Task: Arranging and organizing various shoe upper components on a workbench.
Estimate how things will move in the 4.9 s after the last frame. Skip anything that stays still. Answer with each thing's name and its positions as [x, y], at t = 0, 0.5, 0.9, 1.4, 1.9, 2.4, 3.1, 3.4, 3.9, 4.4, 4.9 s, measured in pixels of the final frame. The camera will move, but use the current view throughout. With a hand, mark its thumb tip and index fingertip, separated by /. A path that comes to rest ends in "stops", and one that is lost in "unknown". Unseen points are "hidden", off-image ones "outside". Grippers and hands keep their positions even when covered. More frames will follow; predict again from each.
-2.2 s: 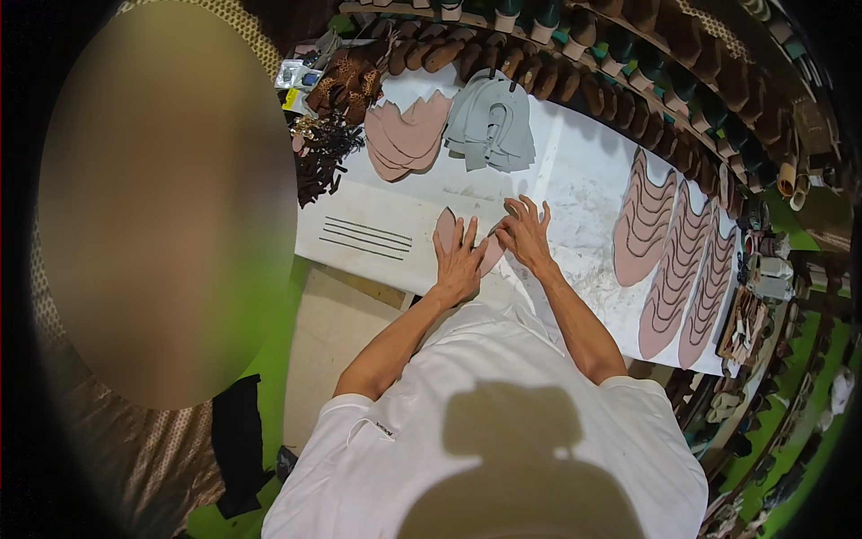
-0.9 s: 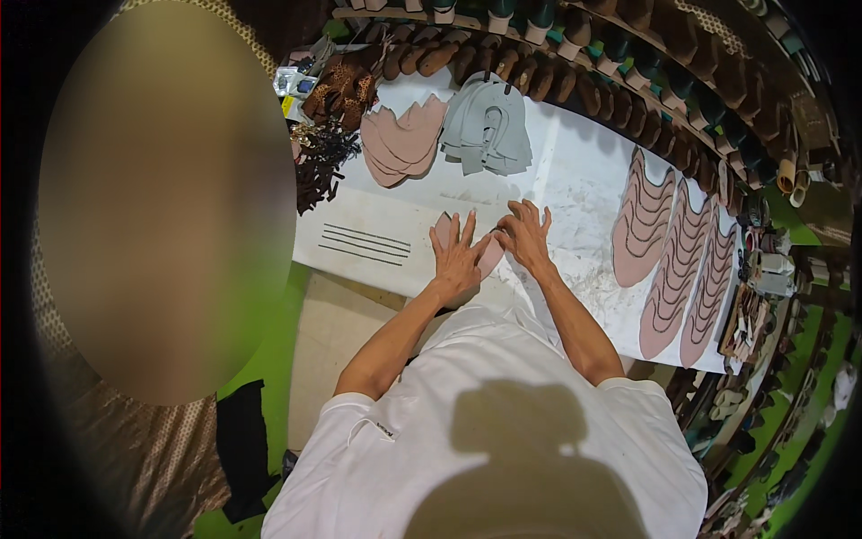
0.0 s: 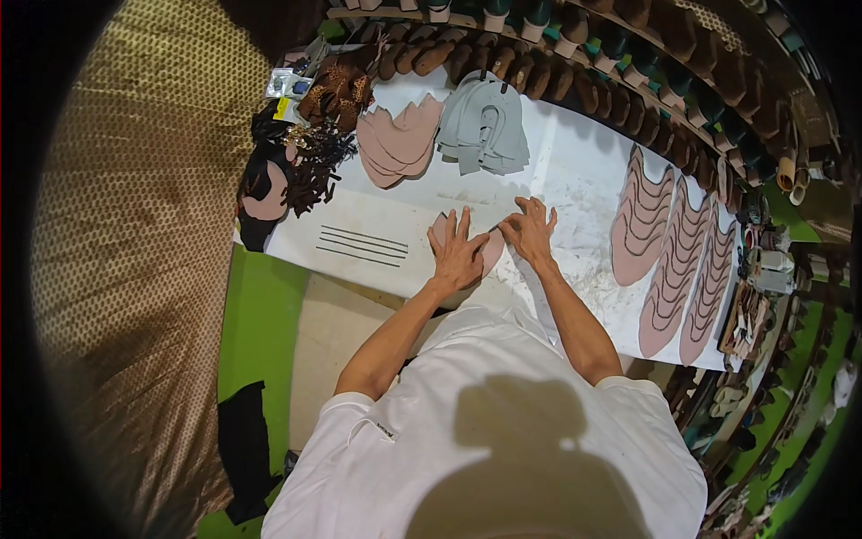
pink shoe upper with black trim: [483, 263] [485, 260] [486, 258] [485, 259] [473, 267] [470, 269] [466, 271] [462, 270] [455, 274] [466, 268] [464, 268]
left hand: [476, 258]/[488, 236] [477, 256]/[489, 237] [480, 253]/[490, 235] [478, 257]/[488, 233] [460, 268]/[462, 243] [454, 268]/[456, 247] [451, 271]/[457, 249] [449, 261]/[454, 237] [443, 242]/[444, 213] [442, 246]/[430, 231] [439, 245]/[433, 242]
right hand: [499, 226]/[507, 226] [499, 226]/[506, 226] [499, 226]/[506, 227] [503, 235]/[502, 226] [497, 244]/[490, 231] [496, 232]/[494, 229] [488, 255]/[482, 247] [479, 264]/[472, 253] [458, 262]/[453, 248] [499, 255]/[509, 244] [494, 253]/[504, 242]

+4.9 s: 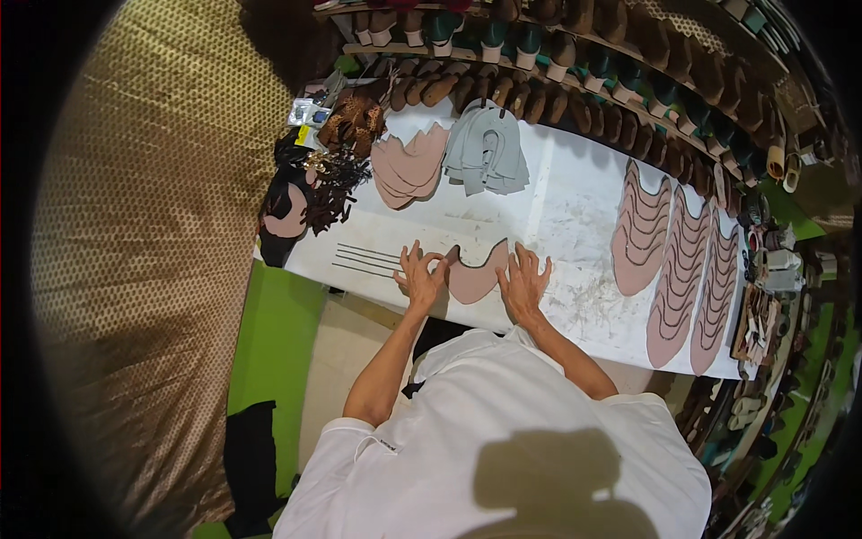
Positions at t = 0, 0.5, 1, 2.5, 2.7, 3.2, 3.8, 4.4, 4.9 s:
pink shoe upper with black trim: [471, 283] [477, 283] [541, 350] [628, 295] stops
left hand: [448, 263]/[443, 261] [450, 277]/[443, 275] [512, 332]/[504, 325] [595, 259]/[587, 258] [594, 258]/[585, 256] [590, 258]/[584, 257] [603, 283]/[599, 264] [519, 291]/[505, 267] [424, 291]/[412, 268]
right hand: [500, 268]/[510, 258] [507, 260]/[511, 258] [575, 330]/[577, 328] [648, 274]/[648, 272] [647, 274]/[647, 273] [632, 288]/[641, 275] [625, 293]/[639, 277] [555, 287]/[560, 269] [467, 274]/[472, 261]

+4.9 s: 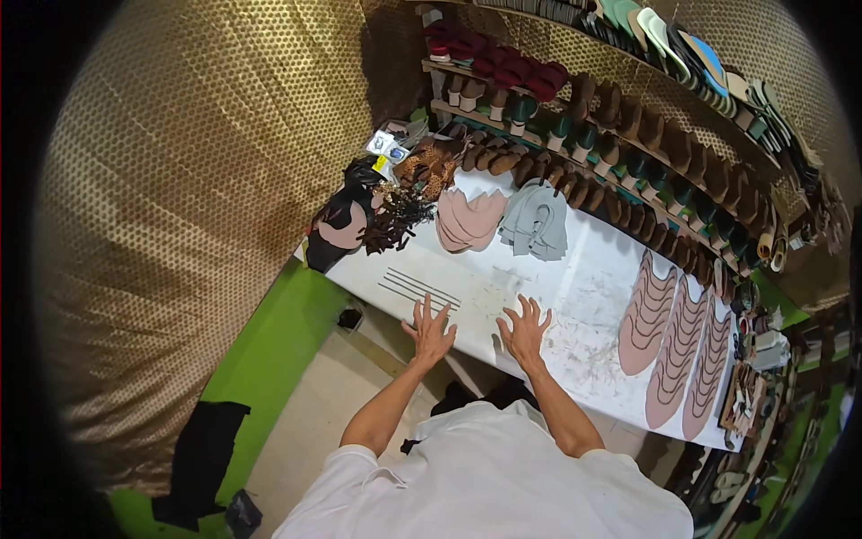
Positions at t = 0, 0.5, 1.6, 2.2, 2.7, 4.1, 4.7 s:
pink U-shaped shoe upper: [470, 224] [470, 224] [484, 129] [501, 310] [499, 323] [498, 328] [490, 325]
thin black trim strip: [424, 284] [424, 284] [424, 284] [424, 284] [432, 286] [511, 323] [508, 318]
left hand: [455, 330]/[449, 308] [459, 291]/[455, 269] [460, 265]/[464, 250] [425, 297]/[430, 274] [420, 300]/[426, 287] [477, 307]/[483, 306] [466, 295]/[483, 287]
right hand: [499, 322]/[506, 311] [489, 258]/[488, 252] [508, 144]/[506, 140] [504, 332]/[505, 330] [470, 312]/[473, 309] [537, 357]/[539, 358] [498, 318]/[502, 314]

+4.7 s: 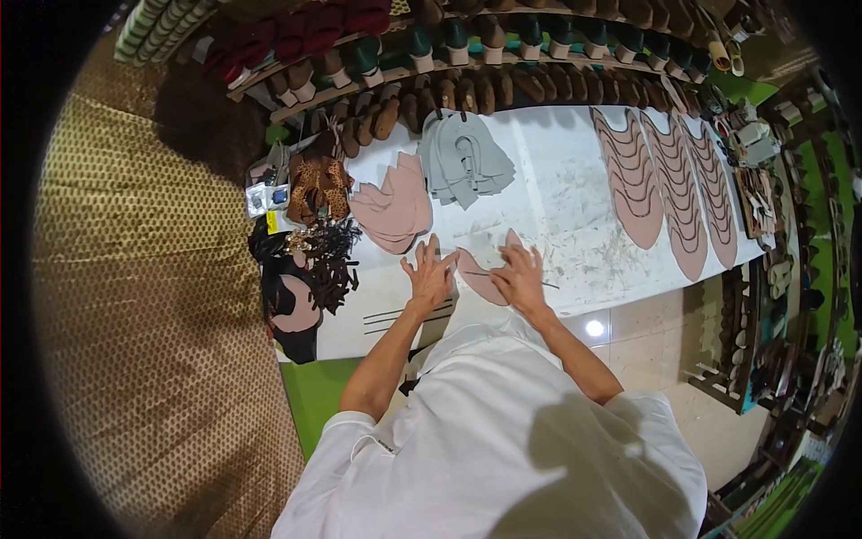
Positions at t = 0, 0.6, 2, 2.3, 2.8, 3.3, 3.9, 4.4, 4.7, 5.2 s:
left hand: [447, 275]/[457, 256] [449, 274]/[459, 256] [451, 273]/[465, 249] [452, 274]/[464, 250] [457, 271]/[465, 250] [455, 273]/[470, 253] [456, 270]/[472, 257] [461, 275]/[475, 259] stops
right hand: [494, 280]/[494, 273] [477, 264]/[477, 263] [476, 256]/[478, 248] [486, 259]/[488, 256] [484, 261]/[488, 261] [482, 264]/[485, 265] [480, 265]/[485, 266] [479, 266]/[484, 265] [485, 272]/[488, 268] [484, 273]/[488, 273]

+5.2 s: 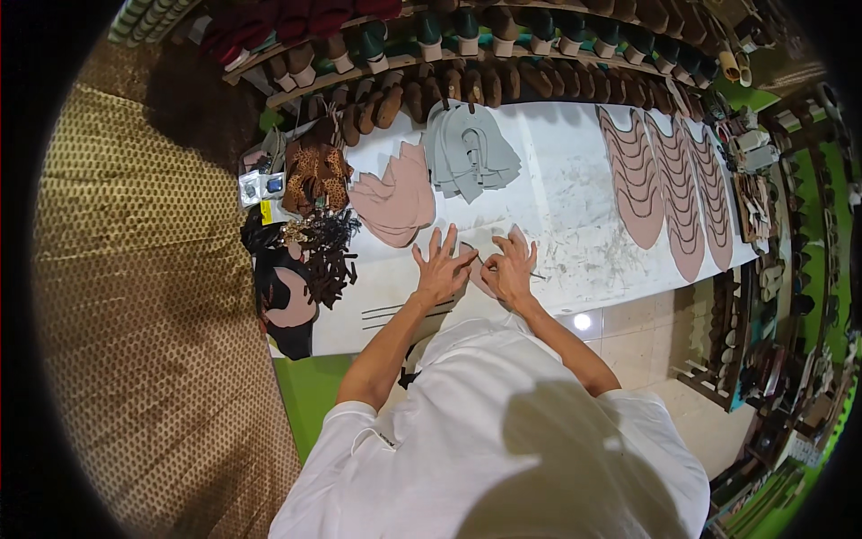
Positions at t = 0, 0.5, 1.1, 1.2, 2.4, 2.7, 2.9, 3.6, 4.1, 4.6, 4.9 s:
pink U-shaped shoe upper: [485, 283] [484, 282] [492, 285] [493, 286] [493, 285] [493, 286] [493, 286] [497, 286] stops
left hand: [466, 272]/[475, 256] [466, 269]/[478, 255] [474, 277]/[482, 262] [474, 277]/[482, 262] [474, 278]/[482, 263] [476, 278]/[485, 265] [476, 280]/[487, 265] [480, 284]/[489, 264] stops
right hand: [485, 268]/[489, 268] [486, 267]/[488, 266] [492, 273]/[496, 269] [495, 274]/[497, 271] [497, 272]/[499, 269] [498, 271]/[499, 268] [497, 271]/[499, 269] [498, 271]/[501, 262] [516, 270]/[521, 267] stops

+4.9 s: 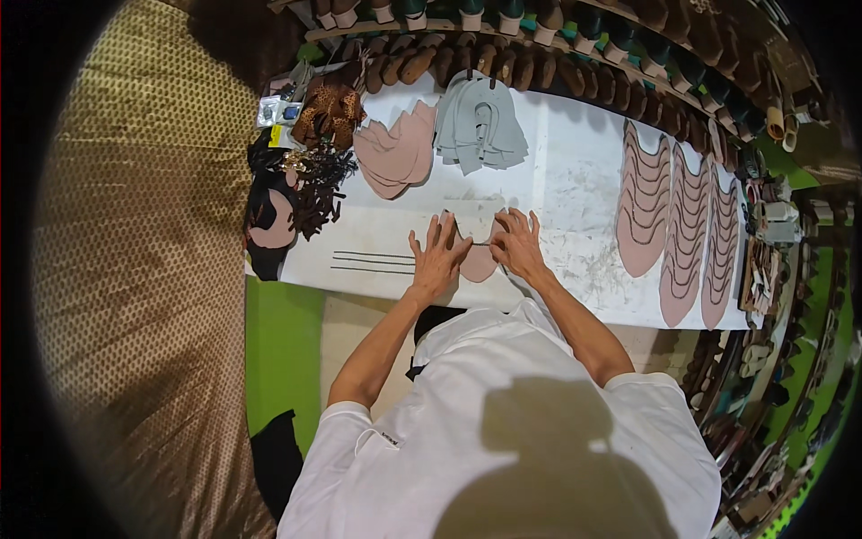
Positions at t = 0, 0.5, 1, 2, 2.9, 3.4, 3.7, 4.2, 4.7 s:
left hand: [456, 264]/[470, 241] [459, 265]/[473, 244] [466, 268]/[479, 245] [476, 264]/[483, 245] [480, 262]/[488, 247] [484, 261]/[489, 245] [482, 262]/[490, 247] [483, 261]/[492, 241] [483, 262]/[493, 240]

